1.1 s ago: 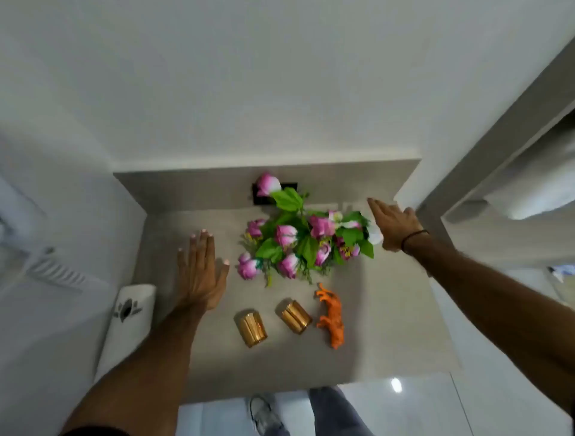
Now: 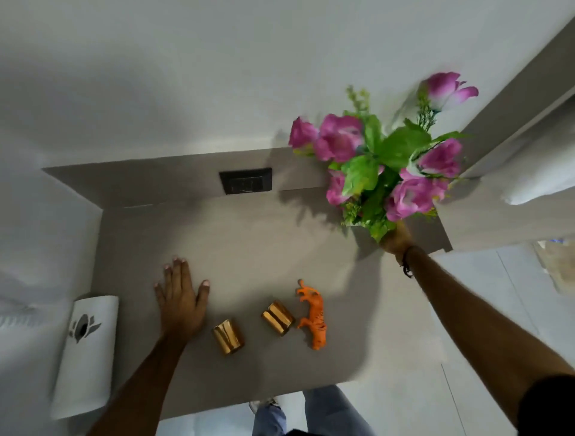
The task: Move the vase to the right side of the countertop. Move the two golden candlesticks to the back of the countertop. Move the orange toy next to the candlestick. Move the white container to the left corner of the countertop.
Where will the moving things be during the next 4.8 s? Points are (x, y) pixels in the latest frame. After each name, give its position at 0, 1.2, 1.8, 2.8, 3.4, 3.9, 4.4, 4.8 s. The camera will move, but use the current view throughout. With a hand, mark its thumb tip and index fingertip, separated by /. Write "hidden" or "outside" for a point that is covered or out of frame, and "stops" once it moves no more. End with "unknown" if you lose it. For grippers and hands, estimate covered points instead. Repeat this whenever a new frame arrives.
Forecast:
white vase with pink flowers: (388, 171) (373, 175) stops
golden candlestick: (228, 336) (228, 219) stops
golden candlestick: (279, 317) (267, 213) stops
orange toy tiger: (314, 315) (314, 315) (309, 301) (308, 212) stops
white container with lotus emblem: (86, 354) (86, 354) (86, 354) (82, 354) (120, 286) (134, 290) (93, 203) (87, 202)
left hand: (205, 282)/(182, 263) (238, 231)/(219, 214) (245, 297)/(225, 272) (119, 340)/(94, 322) (160, 290)/(100, 293) (147, 322)/(126, 310) (110, 232)/(93, 228) (110, 230)/(87, 228)
right hand: (377, 241)/(383, 230) (251, 223)/(273, 206) (301, 301)/(317, 289) (245, 308)/(261, 271) (243, 308)/(261, 272) (167, 302)/(164, 285) (127, 218)/(127, 208) (131, 214)/(122, 209)

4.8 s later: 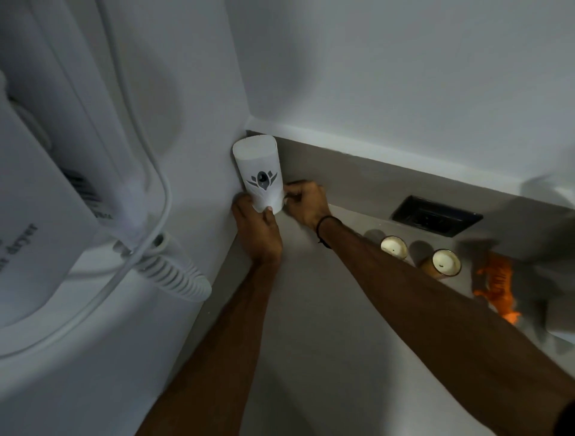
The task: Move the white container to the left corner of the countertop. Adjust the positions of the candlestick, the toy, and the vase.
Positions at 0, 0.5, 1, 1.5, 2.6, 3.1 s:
white vase with pink flowers: (562, 319) (562, 319) (562, 319) (562, 319) (562, 319) outside
golden candlestick: (393, 249) (393, 249) (393, 249) (397, 228) (402, 231) (402, 231)
golden candlestick: (441, 264) (441, 264) (444, 263) (456, 245) stops
left hand: (269, 210)/(250, 199) (287, 264)/(274, 245) (401, 262)/(390, 237) (408, 243)/(390, 217) (404, 317)/(381, 277) (400, 317)/(379, 276)
right hand: (290, 201)/(283, 193) (314, 268)/(315, 246) (433, 272)/(459, 261) (446, 249)/(468, 239) (566, 360)/outside outside

